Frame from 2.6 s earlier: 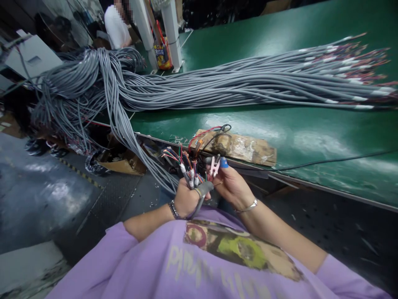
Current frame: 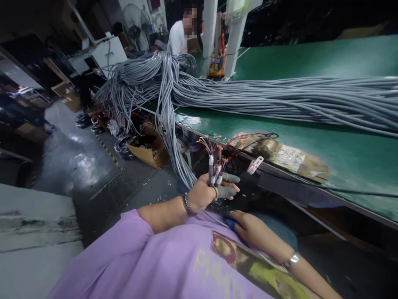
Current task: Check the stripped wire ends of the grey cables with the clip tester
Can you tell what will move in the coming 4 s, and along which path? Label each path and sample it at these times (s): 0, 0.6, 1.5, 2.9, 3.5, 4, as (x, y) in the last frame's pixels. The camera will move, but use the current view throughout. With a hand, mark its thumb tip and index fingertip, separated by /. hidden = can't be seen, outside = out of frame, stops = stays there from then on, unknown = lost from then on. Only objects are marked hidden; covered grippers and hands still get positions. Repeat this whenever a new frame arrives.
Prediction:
bunch of grey cables with stripped ends: (213, 175) (183, 161) (218, 181) (219, 180) (217, 181) (217, 177)
single grey cable: (223, 218) (215, 198) hidden hidden hidden hidden
left hand: (241, 190)/(238, 182) (209, 171)/(214, 163) (237, 199)/(230, 198) (243, 196)/(233, 196) (240, 197)/(228, 195) (242, 197)/(228, 192)
right hand: (228, 220)/(228, 226) (236, 204)/(231, 205) (227, 184)/(228, 189) (230, 188)/(232, 190) (227, 183)/(228, 186) (224, 186)/(231, 188)

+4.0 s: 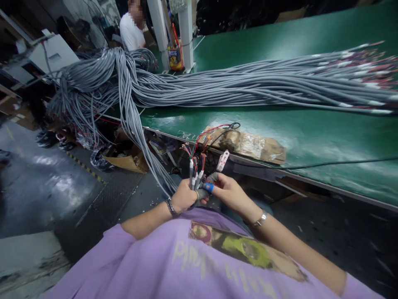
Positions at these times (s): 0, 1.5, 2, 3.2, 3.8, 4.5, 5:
bunch of grey cables with stripped ends: (195, 179) (186, 177) (189, 178) (197, 180) (197, 170) (202, 166) (201, 167)
left hand: (220, 195)/(208, 191) (210, 182)/(202, 189) (212, 186)/(203, 190) (216, 198)/(205, 202) (218, 185)/(207, 188) stops
right hand: (201, 188)/(209, 186) (211, 192)/(211, 193) (203, 181)/(206, 174) (200, 186)/(203, 179) (222, 160)/(215, 166) (223, 151)/(212, 159) (227, 150)/(213, 161)

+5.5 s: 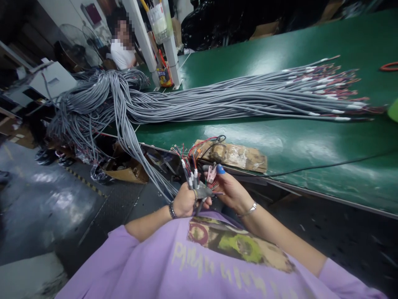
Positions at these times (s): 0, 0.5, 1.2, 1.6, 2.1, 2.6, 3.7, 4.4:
right hand: (214, 165)/(206, 173) (213, 165)/(206, 171) (216, 168)/(213, 177) (215, 166)/(208, 170) (219, 162)/(207, 171) (215, 166)/(203, 175) (217, 186)/(209, 188) (206, 190)/(210, 193)

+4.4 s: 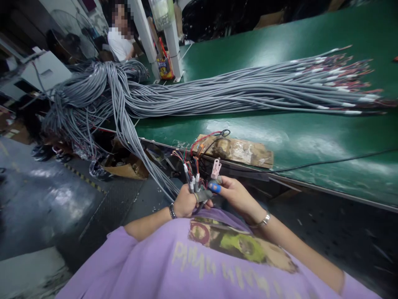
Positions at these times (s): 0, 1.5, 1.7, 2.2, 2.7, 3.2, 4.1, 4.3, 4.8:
left hand: (217, 190)/(209, 198) (217, 185)/(211, 189) (220, 184)/(212, 191) (221, 186)/(212, 193) (219, 187)/(211, 193) (217, 183)/(209, 190) (217, 184)/(208, 190) (217, 183)/(207, 190) (214, 188)/(207, 194)
right hand: (209, 186)/(212, 190) (222, 161)/(215, 176) (218, 160)/(200, 171) (222, 159)/(204, 171) (219, 161)/(210, 170) (217, 158)/(207, 167) (220, 161)/(209, 171) (219, 160)/(207, 166) (219, 173)/(211, 180)

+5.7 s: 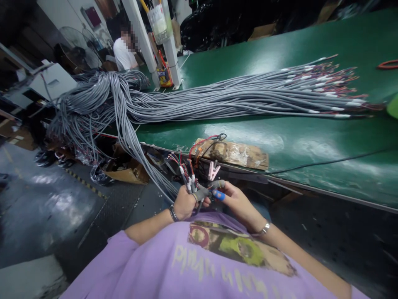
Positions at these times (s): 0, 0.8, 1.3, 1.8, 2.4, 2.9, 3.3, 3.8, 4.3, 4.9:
right hand: (212, 192)/(212, 190) (202, 186)/(204, 189) (202, 187)/(205, 191) (204, 185)/(208, 188) (208, 181)/(210, 188) (201, 187)/(206, 190) (211, 184)/(212, 189) (218, 167)/(210, 177) (216, 165)/(200, 171) (217, 165)/(207, 172)

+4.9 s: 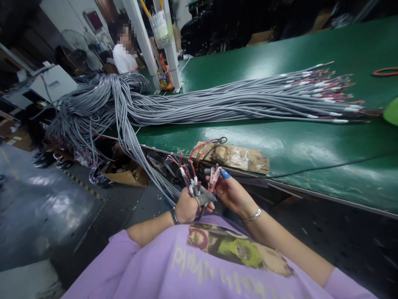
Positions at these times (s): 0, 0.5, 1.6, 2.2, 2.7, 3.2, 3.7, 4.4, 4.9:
right hand: (218, 168)/(207, 175) (206, 192)/(211, 193) (218, 167)/(208, 175) (220, 165)/(210, 174) (219, 168)/(211, 174) (221, 175)/(210, 184) unknown

